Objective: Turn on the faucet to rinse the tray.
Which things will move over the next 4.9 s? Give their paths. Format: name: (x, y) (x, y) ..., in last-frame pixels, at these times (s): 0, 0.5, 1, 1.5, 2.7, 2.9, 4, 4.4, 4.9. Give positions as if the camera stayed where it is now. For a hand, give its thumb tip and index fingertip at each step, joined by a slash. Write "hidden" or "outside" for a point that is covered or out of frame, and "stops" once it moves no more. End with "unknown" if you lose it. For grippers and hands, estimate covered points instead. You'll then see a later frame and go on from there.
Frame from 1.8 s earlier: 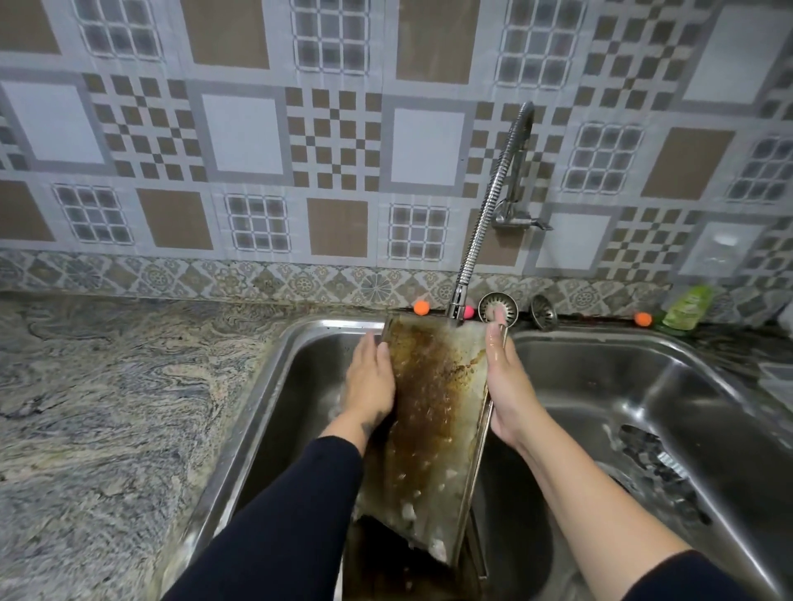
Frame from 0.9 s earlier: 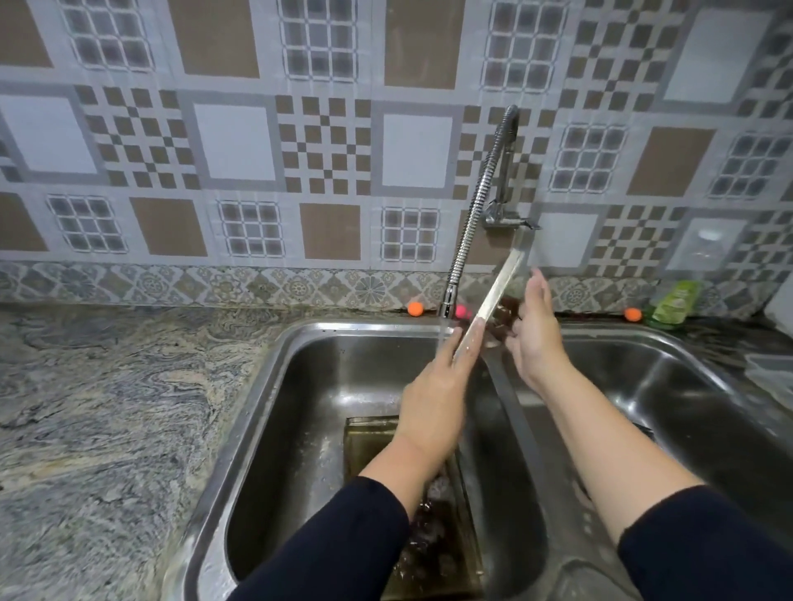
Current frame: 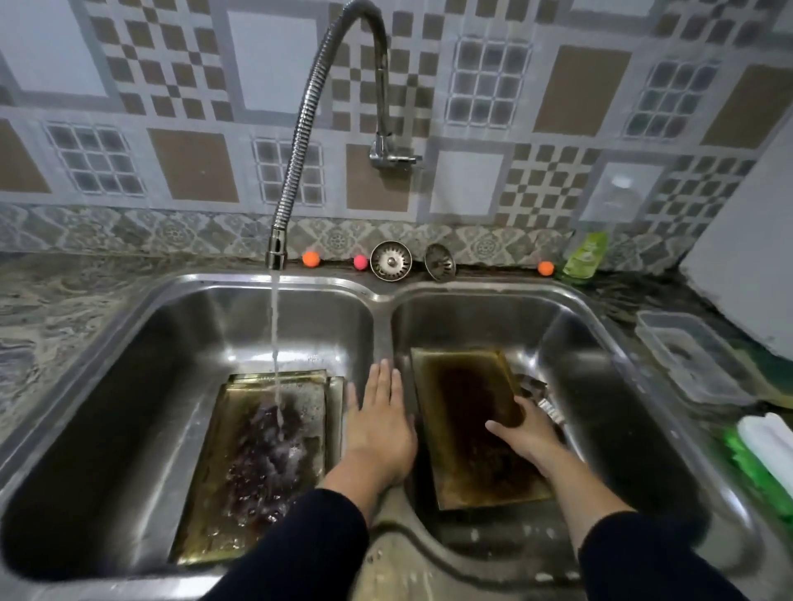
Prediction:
stained metal baking tray: (473, 425) (462, 442) (447, 444) stops
stained metal baking tray: (258, 461) (258, 461) (258, 461) (265, 465) (257, 466) (259, 443) (223, 399) (199, 381) (248, 382)
left hand: (410, 408)/(395, 363) (410, 400)/(396, 358) (394, 392)/(393, 368) (237, 456)/(226, 420) (247, 442)/(236, 426) (259, 428)/(242, 416) (174, 324)/(172, 290) (256, 363)/(261, 315) (232, 302)/(224, 277)
right hand: (483, 421)/(513, 396) (473, 451)/(498, 420) (411, 375)/(416, 350) (292, 457)/(308, 431) (288, 398)/(295, 389) (270, 364)/(284, 356) (228, 326)/(288, 310) (277, 295)/(306, 265) (311, 272)/(312, 235)

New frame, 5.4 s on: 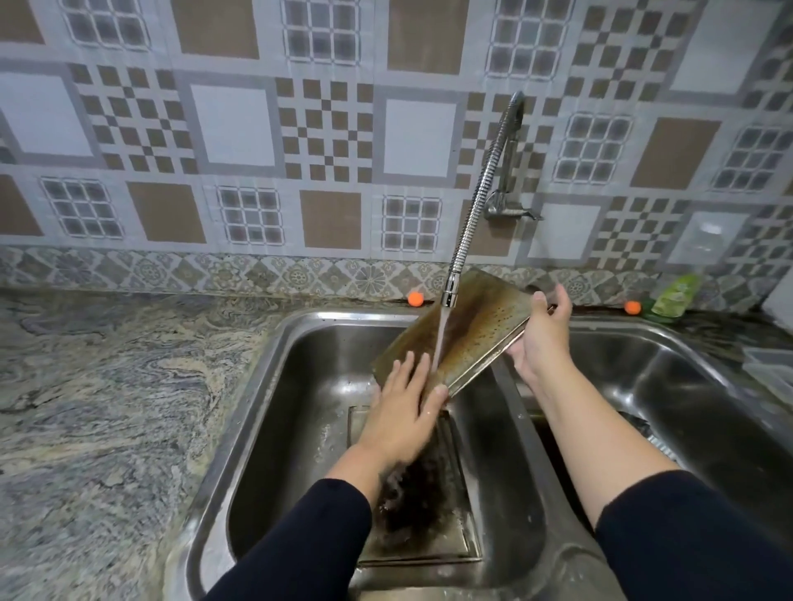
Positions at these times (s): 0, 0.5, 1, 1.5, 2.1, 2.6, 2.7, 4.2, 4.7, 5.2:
stained metal baking tray: (456, 335) (562, 281) (648, 369) (606, 468) (593, 451) stops
stained metal baking tray: (419, 496) (419, 496) (419, 496) (419, 496) (419, 496) (419, 496) (413, 478) (432, 427) (420, 406) (411, 431)
left hand: (441, 387)/(426, 351) (482, 350)/(525, 285) (597, 388)/(574, 335) (548, 434)/(521, 395) (560, 438)/(523, 398) (401, 465)/(391, 450) (384, 480)/(373, 446) (392, 387)/(364, 356) (411, 365)/(410, 324) (453, 343)/(450, 308)
right hand: (535, 295)/(554, 280) (566, 298)/(570, 290) (621, 374)/(646, 351) (602, 486)/(625, 441) (584, 459)/(579, 417) (446, 443)/(448, 417) (428, 464)/(439, 442) (447, 375)/(466, 334) (399, 324)/(424, 327) (459, 322)/(473, 287)

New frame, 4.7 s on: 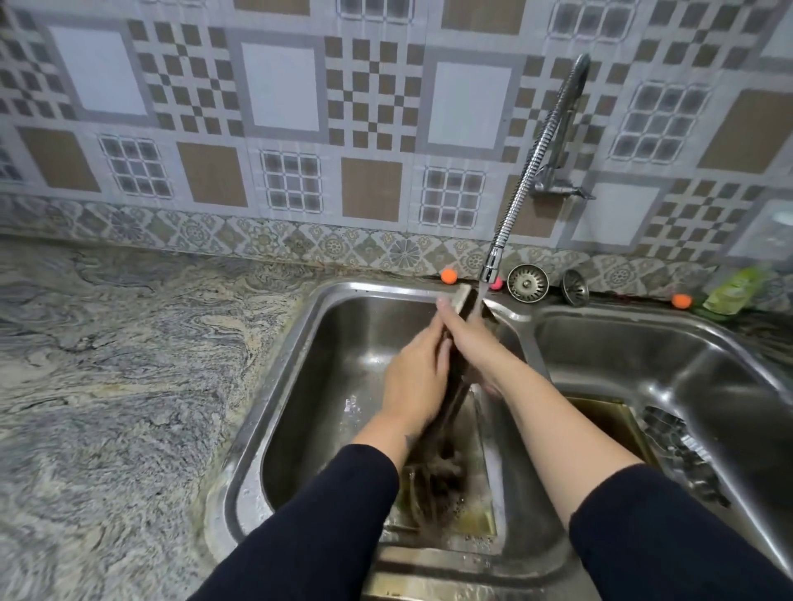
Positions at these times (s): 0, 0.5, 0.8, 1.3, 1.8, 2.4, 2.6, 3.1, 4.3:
stained metal baking tray: (452, 378) (442, 401) (469, 375) (506, 315) (617, 305) (663, 438) (643, 461) (631, 469) (624, 450)
stained metal baking tray: (449, 483) (449, 483) (449, 483) (449, 483) (449, 483) (449, 483) (449, 483) (449, 483) (431, 429)
left hand: (445, 339)/(446, 298) (489, 319)/(489, 284) (423, 306)/(405, 289) (485, 346)/(468, 313) (543, 322)/(581, 270) (592, 438)/(562, 387) (585, 431)/(562, 386) (585, 428)/(562, 385) (402, 460)/(400, 435)
right hand: (434, 297)/(458, 303) (497, 298)/(514, 264) (524, 289)/(558, 254) (569, 273)/(622, 253) (620, 299)/(631, 284) (668, 445)/(698, 408) (647, 470)/(672, 427) (625, 468)/(644, 429) (437, 444)/(449, 431)

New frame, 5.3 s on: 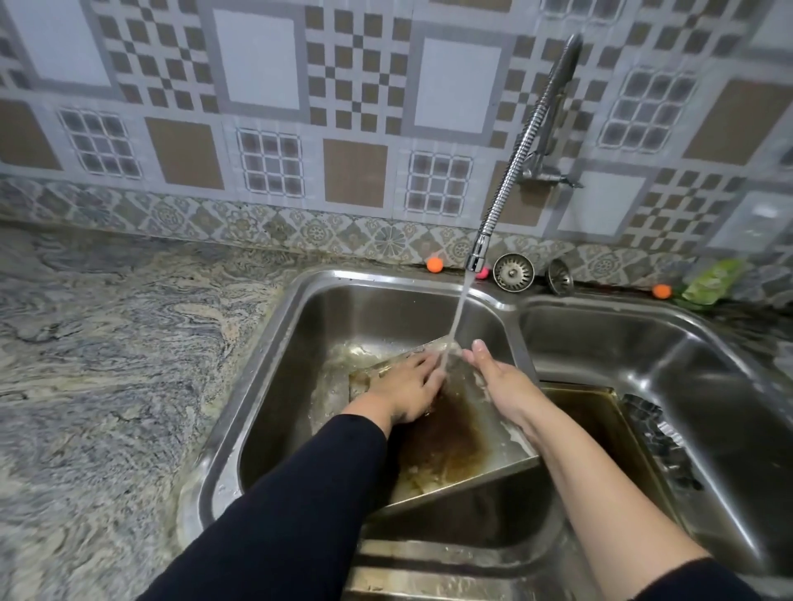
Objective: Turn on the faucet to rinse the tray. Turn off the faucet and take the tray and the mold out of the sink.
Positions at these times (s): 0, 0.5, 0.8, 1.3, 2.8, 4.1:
stained metal baking tray: (440, 427) (427, 402) (418, 395) (414, 408) (586, 285) (606, 464)
left hand: (444, 368)/(440, 350) (369, 340)/(342, 316) (380, 323)/(376, 287) (460, 342)/(458, 306) (534, 297)/(543, 238) (574, 365)/(565, 348)
right hand: (475, 338)/(458, 348) (450, 372)/(462, 339) (428, 330)/(451, 311) (467, 294)/(462, 285) (607, 291)/(634, 265) (600, 410)/(600, 381)

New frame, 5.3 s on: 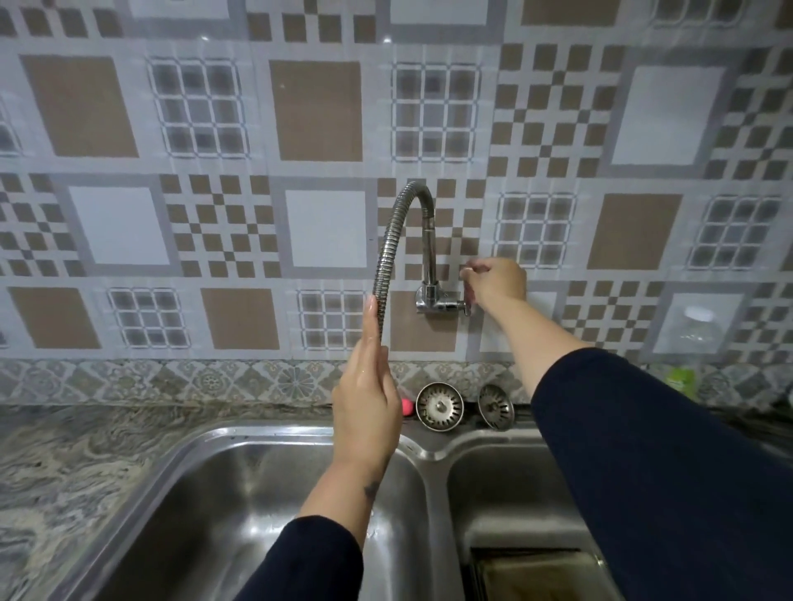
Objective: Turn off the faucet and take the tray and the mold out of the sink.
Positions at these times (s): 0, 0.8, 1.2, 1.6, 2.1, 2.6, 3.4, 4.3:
stained metal baking tray: (545, 580) (545, 580) (545, 580) (545, 580) (545, 580) (545, 580) (545, 580) outside
bunch of metal cookie molds: outside outside outside outside outside (678, 581) outside outside
left hand: (382, 355)/(370, 294) (523, 423)/(546, 379) outside/(698, 582) outside/(664, 589) outside/(642, 581) outside/(650, 553) outside outside/(524, 600)
right hand: (463, 272)/(462, 265) (601, 457)/(595, 433) outside outside outside outside/(706, 587) outside outside

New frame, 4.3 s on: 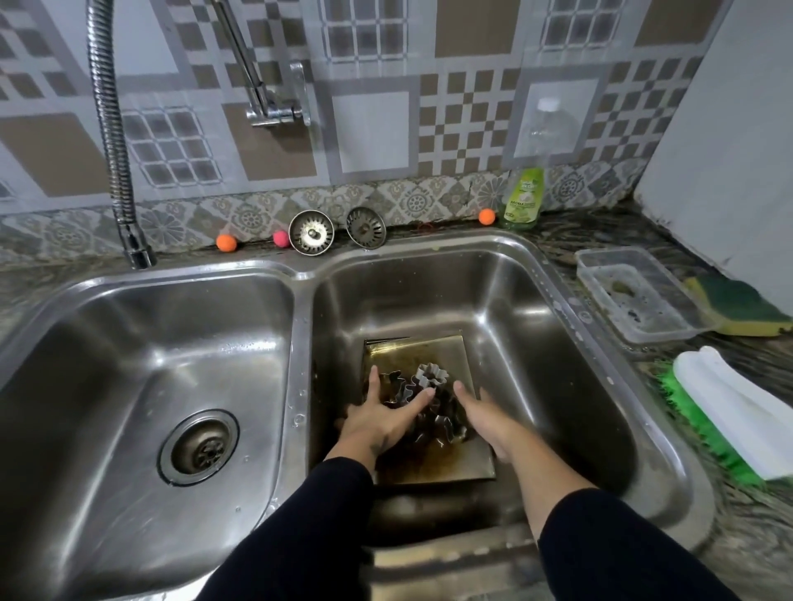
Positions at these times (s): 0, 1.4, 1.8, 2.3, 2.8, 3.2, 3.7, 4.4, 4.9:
stained metal baking tray: (425, 411) (400, 225) (378, 127) (380, 109) (371, 145) (369, 335) (264, 488) outside outside
bunch of metal cookie molds: (425, 403) (404, 224) (384, 148) (384, 132) (368, 169) (357, 345) (184, 575) outside outside
left hand: (433, 391)/(374, 364) (433, 233)/(414, 174) (408, 158)/(385, 86) (407, 137)/(385, 53) (386, 173)/(371, 96) (363, 352)/(373, 280) (22, 518)/(60, 413) outside outside
right hand: (455, 378)/(477, 385) (453, 202)/(472, 104) (439, 95)/outside (441, 73)/outside (420, 119)/outside (405, 325)/(432, 243) (289, 551)/(336, 431) outside outside

